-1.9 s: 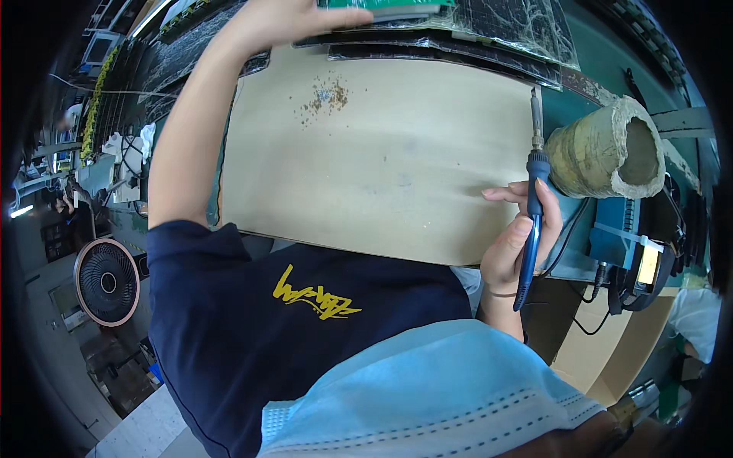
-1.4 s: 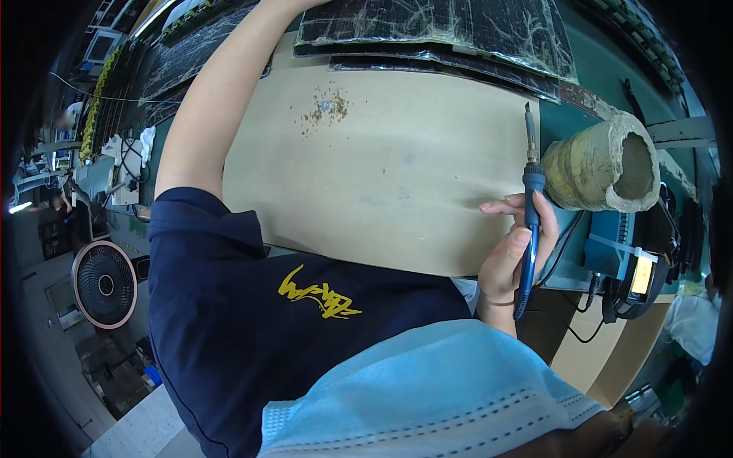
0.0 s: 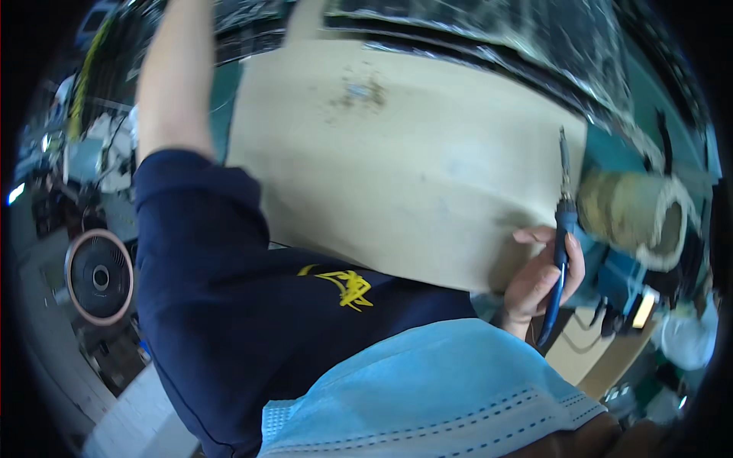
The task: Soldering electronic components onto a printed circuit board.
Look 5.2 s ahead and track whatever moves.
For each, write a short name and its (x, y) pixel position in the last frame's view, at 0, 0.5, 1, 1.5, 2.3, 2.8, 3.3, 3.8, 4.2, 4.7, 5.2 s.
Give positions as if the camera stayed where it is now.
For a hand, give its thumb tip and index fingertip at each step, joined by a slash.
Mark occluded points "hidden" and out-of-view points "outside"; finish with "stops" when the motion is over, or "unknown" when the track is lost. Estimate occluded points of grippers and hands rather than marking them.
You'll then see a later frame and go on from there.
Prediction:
green printed circuit board: hidden (272, 65) (450, 210) (419, 200) (392, 193) (392, 194) (392, 194) (392, 194) (412, 197) (407, 208) (401, 220)
blue-handled soldering iron: (565, 229) (614, 303) (485, 191) (449, 171) (419, 127) (410, 118) (400, 118) (407, 120) (442, 134) (510, 271) (482, 277)
thin silver solder wire: hidden hidden (193, 182) (193, 182) (194, 150) (196, 149) (196, 150) (196, 150) (191, 151) (227, 178) (243, 201)
left hand: outside (228, 68)/(280, 61) (428, 214)/(424, 226) (331, 89)/(349, 81) (333, 79)/(329, 83) (337, 68)/(333, 70) (338, 72)/(338, 73) (338, 69)/(336, 71) (335, 65)/(333, 69) (400, 162)/(399, 159) (395, 199)/(397, 191)
right hand: (550, 278)/(570, 231) (590, 319)/(619, 299) (443, 212)/(468, 174) (416, 205)/(426, 163) (423, 149)/(436, 115) (403, 134)/(424, 100) (392, 129)/(416, 98) (402, 135)/(422, 102) (447, 166)/(462, 121) (531, 326)/(526, 288) (496, 324)/(490, 293)

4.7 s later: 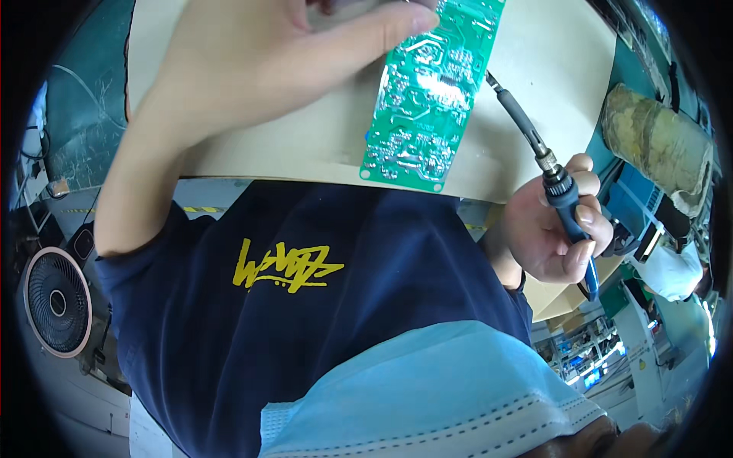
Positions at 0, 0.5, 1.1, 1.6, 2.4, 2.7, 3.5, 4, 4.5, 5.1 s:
green printed circuit board: (433, 86) (411, 107) stops
blue-handled soldering iron: (558, 185) (523, 191) (522, 191) (527, 192) (528, 193) (529, 193) (526, 192) (519, 195) stops
thin silver solder wire: (97, 103) (139, 132) (147, 129) (153, 128) (151, 126) (153, 127) (142, 123) (123, 104) (109, 88) (99, 81)
left hand: (418, 12)/(419, 6) (398, 74)/(404, 61) (401, 82)/(411, 67) (411, 82)/(416, 67) (403, 82)/(413, 67) (409, 78)/(416, 69) (397, 77)/(402, 66) (413, 78)/(419, 71) (423, 74)/(423, 67) (420, 71)/(428, 61)
right hand: (582, 258)/(583, 212) (544, 255)/(536, 214) (543, 254)/(537, 215) (548, 258)/(543, 214) (550, 256)/(544, 216) (550, 256)/(544, 215) (550, 255)/(543, 213) (541, 267)/(535, 220) (540, 268)/(534, 222) (542, 271)/(540, 225)

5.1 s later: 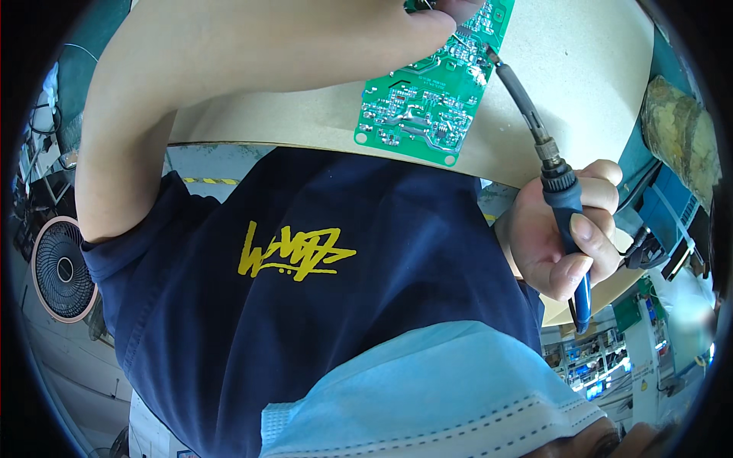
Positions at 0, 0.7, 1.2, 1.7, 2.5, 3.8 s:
blue-handled soldering iron: (560, 188) (551, 185) (552, 187) (561, 188) (545, 229) (541, 216)
thin silver solder wire: (85, 50) (81, 50) hidden hidden (115, 77) (125, 78)
left hand: (445, 25)/(455, 13) (458, 29)/(467, 19) (464, 32)/(474, 22) (439, 22)/(444, 7) (454, 34)/(450, 17) (439, 50)/(432, 38)
right hand: (574, 279)/(578, 225) (563, 272)/(562, 218) (565, 278)/(569, 224) (573, 281)/(583, 229) (531, 335)/(545, 276) (535, 333)/(548, 271)

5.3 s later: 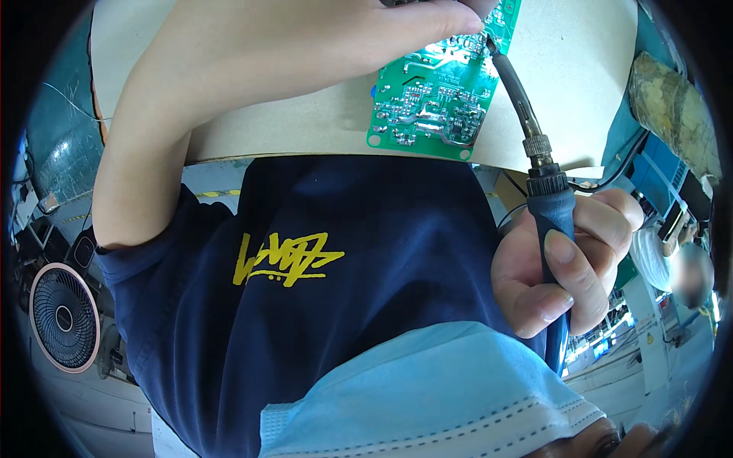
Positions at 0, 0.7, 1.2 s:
blue-handled soldering iron: (550, 198) (556, 204) (581, 209)
left hand: (431, 31)/(423, 24) (437, 22)/(428, 15) outside
right hand: (552, 319)/(561, 254) (560, 318)/(568, 253) (573, 325)/(596, 273)

